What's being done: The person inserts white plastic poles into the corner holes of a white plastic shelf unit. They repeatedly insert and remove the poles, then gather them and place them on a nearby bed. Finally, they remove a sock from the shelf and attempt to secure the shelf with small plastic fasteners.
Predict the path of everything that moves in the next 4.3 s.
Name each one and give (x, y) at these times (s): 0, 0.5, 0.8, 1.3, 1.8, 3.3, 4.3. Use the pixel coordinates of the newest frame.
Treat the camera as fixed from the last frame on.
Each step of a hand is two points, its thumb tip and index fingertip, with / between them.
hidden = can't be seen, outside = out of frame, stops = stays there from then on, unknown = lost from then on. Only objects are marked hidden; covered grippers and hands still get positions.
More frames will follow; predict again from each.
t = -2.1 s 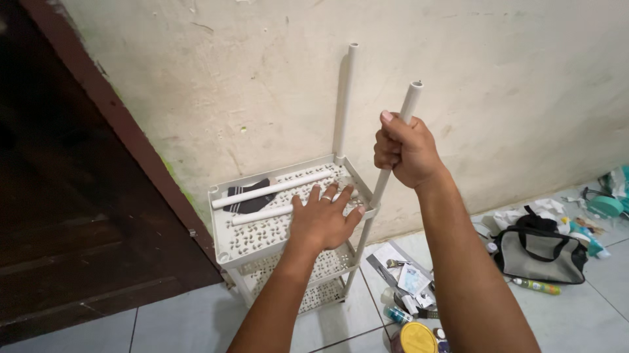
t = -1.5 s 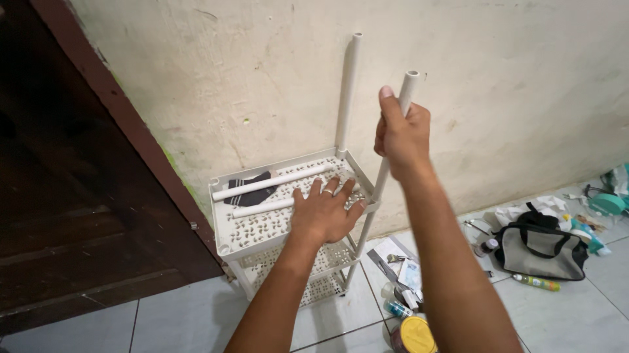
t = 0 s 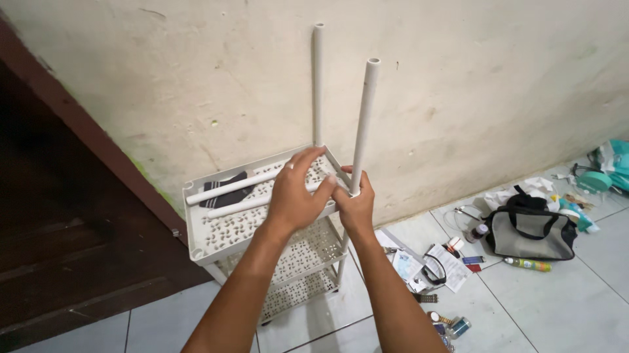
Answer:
white plastic pole: (364, 127) (365, 128) (357, 128) (367, 130) (365, 131) (370, 129) (344, 131)
white plastic tiered shelf unit: (275, 233) (264, 230) (265, 231) (272, 230) (266, 233) (268, 234) (258, 236)
left hand: (331, 177)/(321, 147) (374, 118)/(368, 148) (369, 113)/(364, 147) (370, 139)/(353, 113) (326, 226)/(326, 189) (325, 200)/(321, 175) (340, 115)/(352, 140)
right hand: (333, 184)/(341, 169) (330, 187)/(338, 180) (329, 188)/(338, 182) (337, 184)/(341, 177) (350, 160)/(348, 154) (328, 192)/(343, 170) (323, 205)/(327, 196)

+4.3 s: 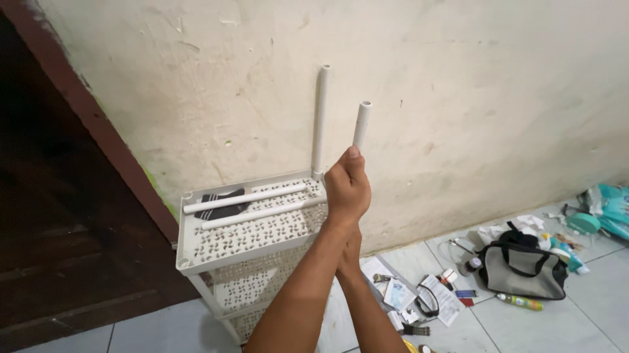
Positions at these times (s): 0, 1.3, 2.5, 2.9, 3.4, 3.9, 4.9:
white plastic pole: (355, 162) (352, 166) (350, 165) (340, 174) (350, 173) (344, 172) (345, 170)
white plastic tiered shelf unit: (263, 255) (260, 258) (250, 257) (252, 259) stops
left hand: (353, 148)/(361, 171) (347, 154)/(359, 181) (322, 279)/(325, 214) (322, 279)/(323, 216) (324, 266)/(325, 216) (323, 263)/(324, 218) (325, 145)/(338, 136)
right hand: (328, 228)/(332, 221) (324, 230)/(330, 220) (358, 167)/(343, 188) (359, 164)/(327, 178) (371, 158)/(340, 184) (359, 170)/(338, 163) (320, 220)/(328, 196)

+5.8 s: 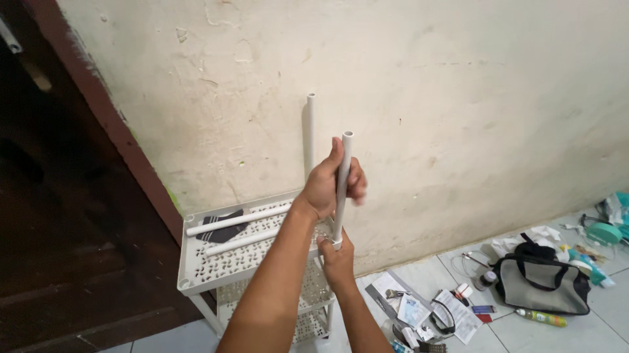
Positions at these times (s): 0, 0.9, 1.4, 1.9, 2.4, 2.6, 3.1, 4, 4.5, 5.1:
white plastic pole: (343, 187) (340, 184) (338, 183) (337, 185) (336, 185) (332, 183) (330, 184) (336, 179) (285, 142) (256, 234)
left hand: (329, 140)/(345, 182) (340, 156)/(340, 194) (345, 155)/(348, 190) (336, 144)/(341, 188) (306, 142)/(348, 169) (329, 138)/(344, 177) (337, 146)/(349, 177) (330, 151)/(339, 192) (277, 123)/(307, 144) (274, 236)/(273, 226)
right hand: (321, 239)/(326, 218) (324, 236)/(322, 230) (319, 238)/(324, 233) (325, 236)/(323, 233) (326, 237)/(330, 219) (322, 233)/(325, 220) (311, 241)/(321, 232) (317, 236)/(324, 229) (321, 234)/(329, 212) (322, 236)/(328, 213)

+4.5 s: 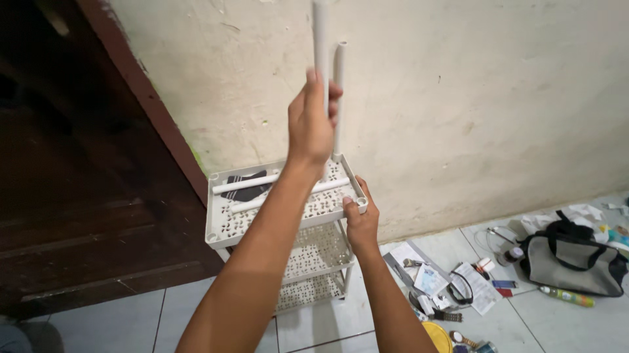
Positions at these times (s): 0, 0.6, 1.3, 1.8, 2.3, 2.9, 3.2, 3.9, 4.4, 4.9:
white plastic pole: (321, 90) (281, 196) (274, 224) (269, 233) stops
white plastic pole: (339, 100) (339, 100) (339, 100) (339, 100) (339, 100) (341, 116) (341, 117) (344, 112) (344, 112) (350, 113)
white plastic tiered shelf unit: (292, 230) (291, 232) (289, 232) (283, 234) (280, 235) (279, 238) (279, 236) stops
left hand: (309, 71)/(340, 98) (299, 199)/(297, 189) (314, 209)/(300, 191) (324, 201)/(302, 166) (332, 202)/(303, 169) (332, 211)/(301, 172) stops
right hand: (347, 199)/(355, 178) (348, 201)/(354, 178) (348, 203)/(355, 179) (340, 218)/(354, 196) (364, 181)/(381, 160) (347, 42)/(350, 77) (348, 49)/(357, 76) (351, 45)/(350, 74) (335, 74)/(345, 78) (345, 69)/(353, 88)

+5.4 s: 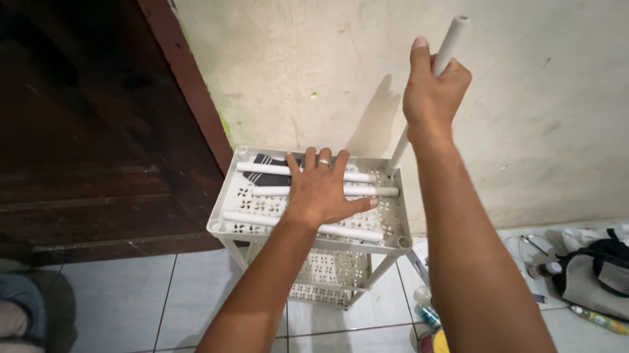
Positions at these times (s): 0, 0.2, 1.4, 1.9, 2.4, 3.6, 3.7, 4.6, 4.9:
right hand: (417, 38)/(420, 76) (414, 49)/(422, 72) (410, 44)/(416, 73) (388, 80)/(420, 74) (402, 68)/(415, 85) (393, 70)/(420, 70) (403, 60)/(417, 81) (407, 50)/(412, 79) (417, 46)/(424, 76)

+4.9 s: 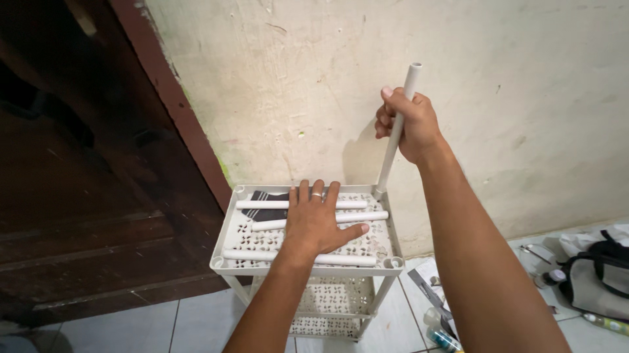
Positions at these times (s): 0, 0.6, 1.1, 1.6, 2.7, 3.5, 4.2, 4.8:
right hand: (383, 90)/(394, 113) (381, 82)/(388, 116) (392, 81)/(393, 115) (379, 96)/(396, 126) (381, 82)/(383, 113) (374, 90)/(381, 119) (370, 105)/(374, 130) (384, 96)/(382, 121)

